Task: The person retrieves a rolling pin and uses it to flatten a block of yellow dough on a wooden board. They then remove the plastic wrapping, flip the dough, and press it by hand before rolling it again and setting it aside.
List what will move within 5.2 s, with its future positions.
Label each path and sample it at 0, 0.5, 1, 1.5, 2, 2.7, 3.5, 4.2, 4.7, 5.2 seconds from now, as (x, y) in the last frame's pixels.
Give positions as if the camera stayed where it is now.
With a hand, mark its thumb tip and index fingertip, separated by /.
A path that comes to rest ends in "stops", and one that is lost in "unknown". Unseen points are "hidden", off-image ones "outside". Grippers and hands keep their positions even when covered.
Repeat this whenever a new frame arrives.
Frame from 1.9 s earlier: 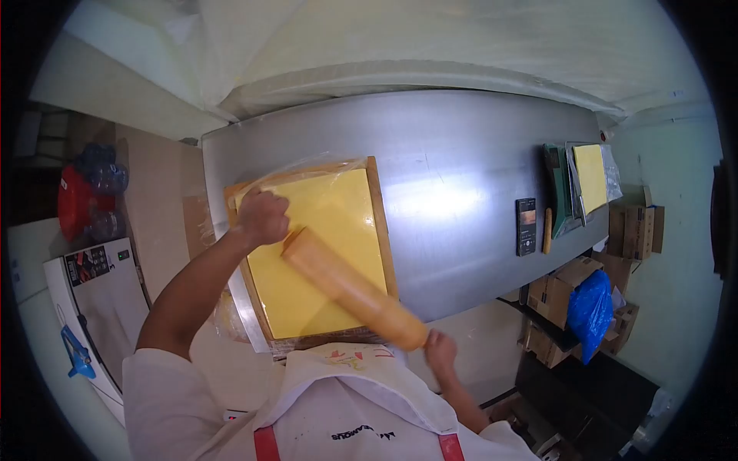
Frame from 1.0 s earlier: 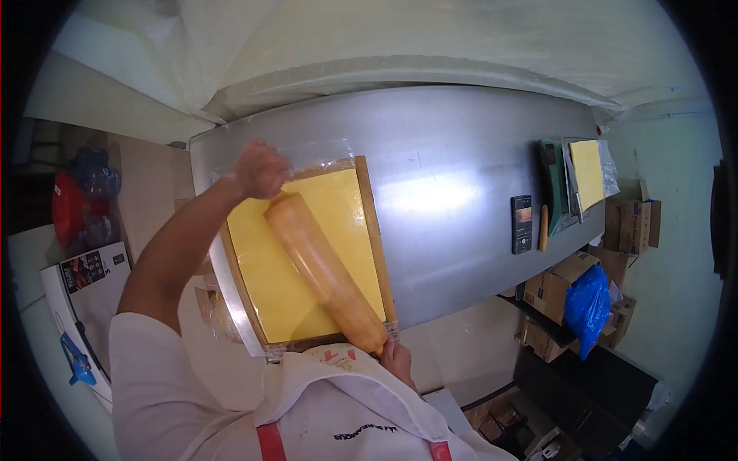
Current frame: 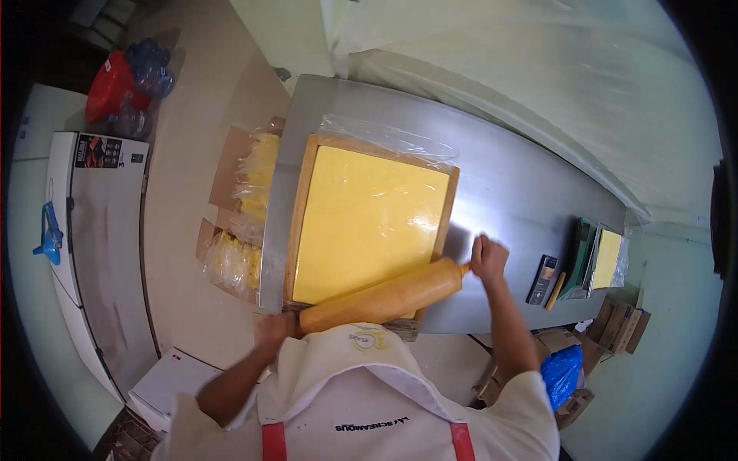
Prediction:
large wooden rolling pin: (382, 300) (328, 242) (366, 304) (377, 195) (374, 292) (388, 269) (345, 273) (374, 226) (395, 107) (398, 96)
left hand: (296, 317)/(286, 327) (285, 316)/(290, 330) (272, 276)/(265, 288) (280, 159)/(270, 173) (283, 256)/(275, 267) (302, 301)/(298, 309) (261, 309)/(263, 319) (272, 194)/(266, 205) (307, 76)/(302, 78) (336, 138)/(336, 130)
right hand: (477, 238)/(479, 249) (345, 123)/(356, 128) (474, 275)/(471, 292) (492, 190)/(490, 204) (477, 282)/(475, 296) (476, 190)/(481, 203) (424, 185)/(432, 195) (483, 214)/(480, 229) (489, 114)/(490, 125) (449, 168)/(447, 164)

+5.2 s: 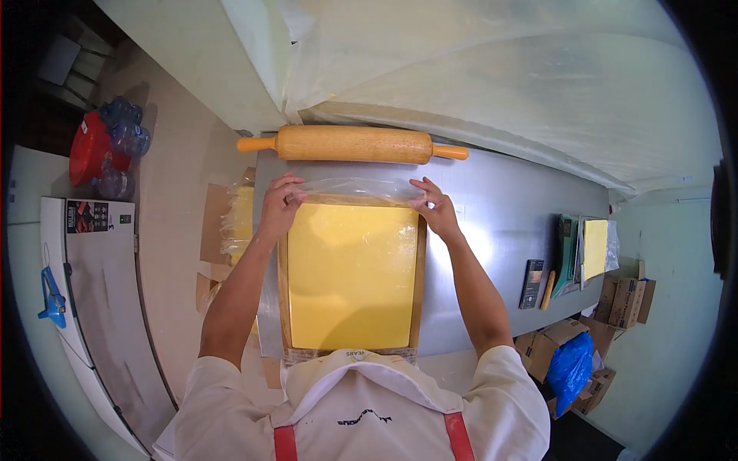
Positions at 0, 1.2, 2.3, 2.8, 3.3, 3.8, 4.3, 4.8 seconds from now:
large plastic-wrapped yellow dough sheet: (352, 277) (526, 350) (470, 364) (478, 291) (489, 288) (478, 295) (478, 295) (491, 291)
left hand: (301, 196)/(300, 188) (490, 377)/(491, 355) (457, 332)/(474, 328) (440, 394)/(436, 394) (486, 236)/(482, 225) (270, 350)/(254, 341) (300, 407)/(297, 405) (235, 310)/(230, 299)
right hand: (413, 204)/(411, 199) (593, 360)/(583, 339) (497, 409)/(497, 391) (482, 342)/(485, 336) (466, 324)/(490, 316) (391, 357)/(397, 342) (300, 366)/(283, 352) (450, 327)/(481, 309)

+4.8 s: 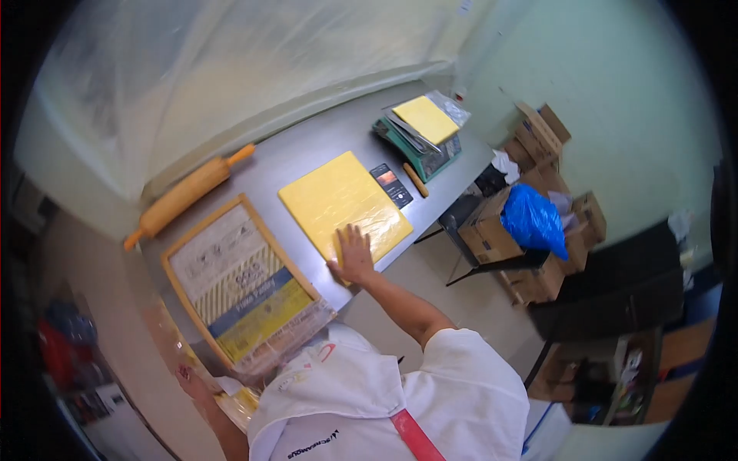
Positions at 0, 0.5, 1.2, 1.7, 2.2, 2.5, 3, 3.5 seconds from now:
large plastic-wrapped yellow dough sheet: (345, 213) (344, 214) (344, 214) (344, 214) (358, 187) (362, 178) (287, 268) (287, 268)
black smartphone: (391, 187) (391, 187) (361, 147) (310, 135) (310, 135) (310, 135) (310, 135) hidden
left hand: (186, 367)/(180, 362) (188, 325)/(185, 324) (191, 329)/(188, 328) (191, 328)/(188, 325) (191, 329)/(186, 326) (191, 330)/(187, 327) (237, 371)/(225, 368) (342, 433)/(344, 433)
right hand: (331, 262)/(341, 229) (366, 223)/(389, 210) (370, 148)/(386, 144) (287, 196)/(295, 167) (341, 234)/(353, 208) (343, 225)/(358, 201) (291, 271)/(290, 248) (221, 403)/(204, 395)

